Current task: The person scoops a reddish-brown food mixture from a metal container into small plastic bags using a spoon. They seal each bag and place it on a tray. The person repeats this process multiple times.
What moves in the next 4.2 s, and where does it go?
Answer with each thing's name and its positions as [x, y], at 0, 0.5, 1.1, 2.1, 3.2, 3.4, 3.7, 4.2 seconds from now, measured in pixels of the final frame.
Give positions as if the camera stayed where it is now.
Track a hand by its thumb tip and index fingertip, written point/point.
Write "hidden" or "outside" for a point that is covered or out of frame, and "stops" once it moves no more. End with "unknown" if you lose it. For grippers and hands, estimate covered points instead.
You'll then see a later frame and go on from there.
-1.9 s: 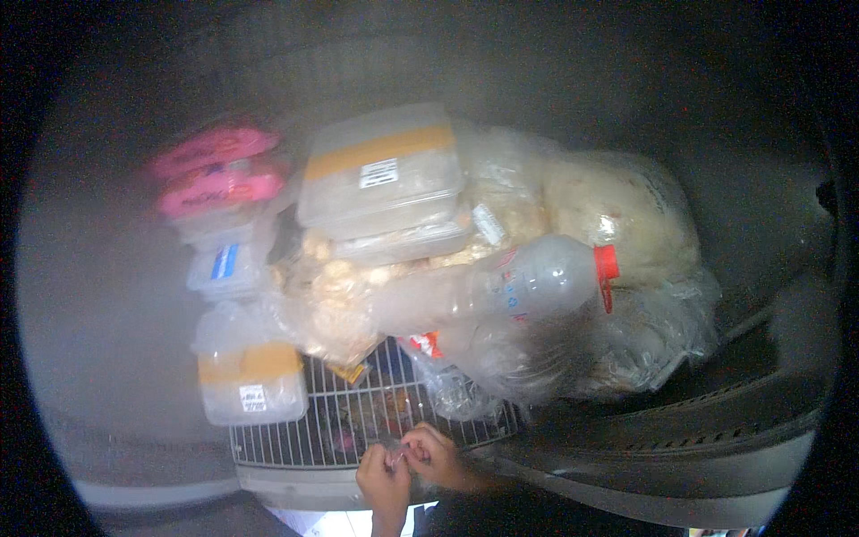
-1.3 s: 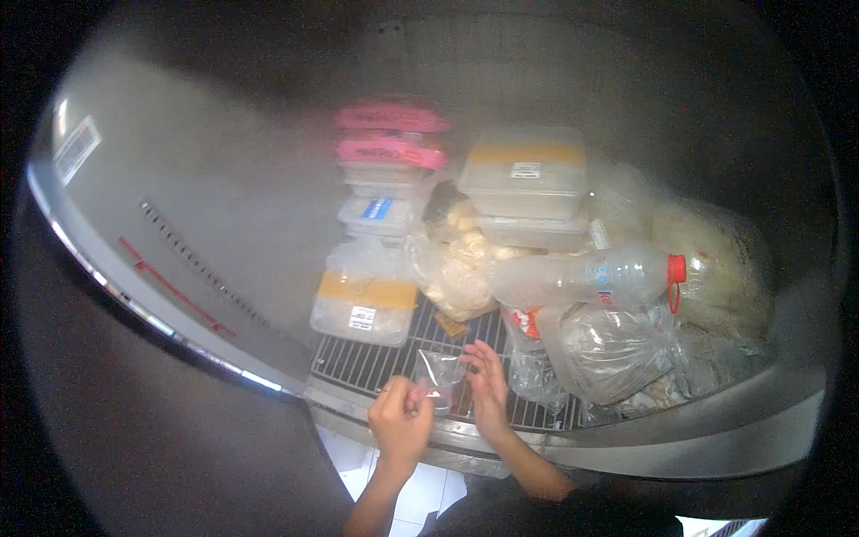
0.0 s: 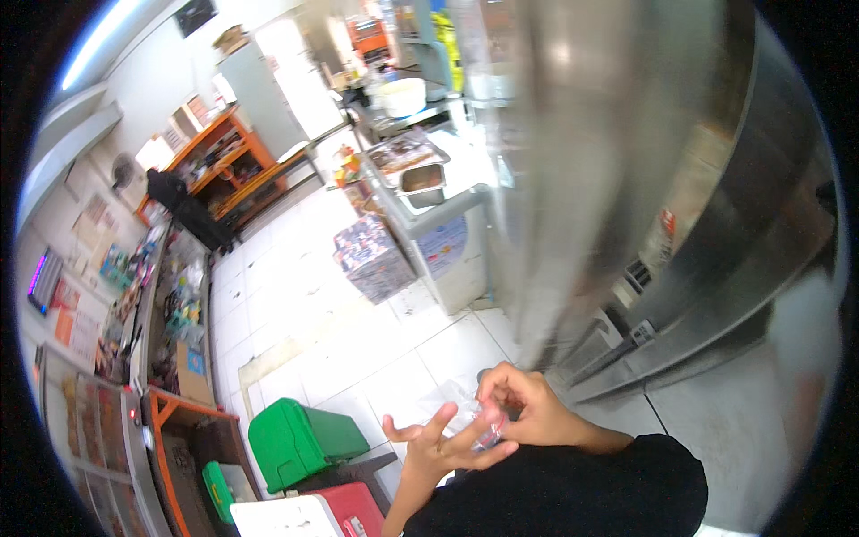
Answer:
small clear plastic bag: [466, 413] [368, 318] [377, 197] [364, 191] [371, 214] stops
black long-handled spoon: hidden [431, 179] [431, 179] [428, 190] [411, 181] [416, 187] stops
left hand: [495, 427]/[513, 436] [395, 318]/[357, 297] [390, 205]/[372, 187] [359, 186]/[363, 187] [365, 205]/[368, 211] stops
right hand: [482, 424]/[479, 400] [385, 310]/[380, 284] [380, 205]/[375, 194] [424, 173]/[429, 174] [418, 180]/[411, 178] stops

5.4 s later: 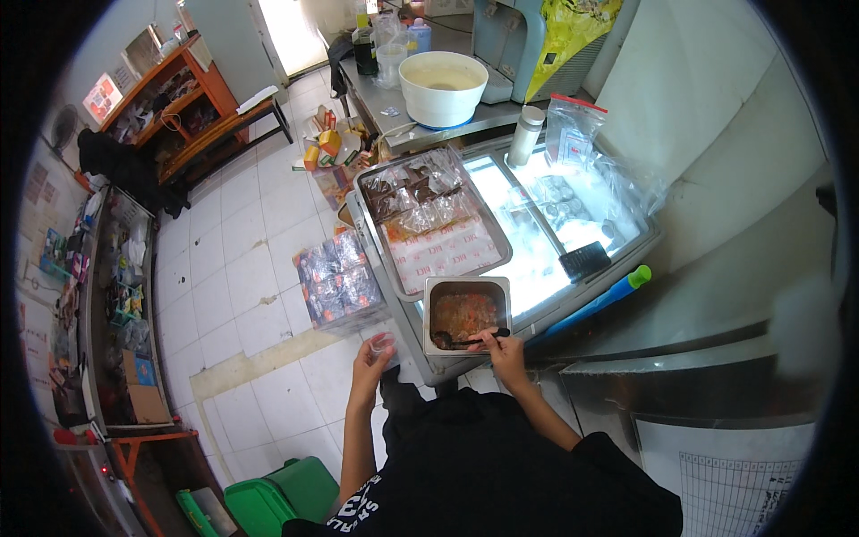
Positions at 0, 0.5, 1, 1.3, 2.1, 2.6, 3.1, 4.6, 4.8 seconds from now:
small clear plastic bag: [384, 348] [381, 337] [404, 313] [433, 302] [466, 300] [472, 270] [449, 255] [412, 268] [420, 285]
black long-handled spoon: [466, 340] [476, 342] [500, 332] [527, 308] [530, 275] [501, 291] [489, 288] [491, 296] [491, 296]
left hand: [390, 347]/[385, 335] [391, 338]/[387, 326] [415, 323]/[408, 300] [442, 316]/[438, 290] [464, 317]/[469, 292] [474, 288]/[485, 263] [450, 274]/[465, 245] [414, 282]/[408, 243] [399, 291]/[399, 254]
right hand: [485, 331]/[475, 338] [515, 340]/[513, 342] [537, 336]/[532, 338] [573, 312]/[568, 312] [568, 249]/[571, 253] [514, 319]/[507, 308] [476, 307]/[476, 297] [431, 292]/[430, 283] [433, 302]/[428, 285]

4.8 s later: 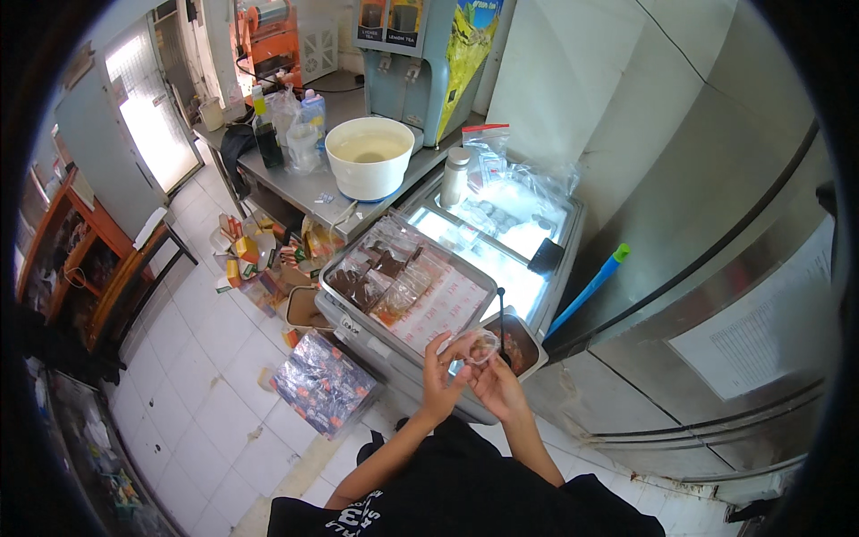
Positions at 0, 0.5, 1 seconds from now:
small clear plastic bag: [479, 348] [517, 389] [530, 426]
left hand: [470, 362]/[449, 332] [503, 392]/[495, 365] [479, 429]/[477, 421]
right hand: [494, 355]/[479, 344] [531, 393]/[519, 381] [532, 419]/[534, 414]

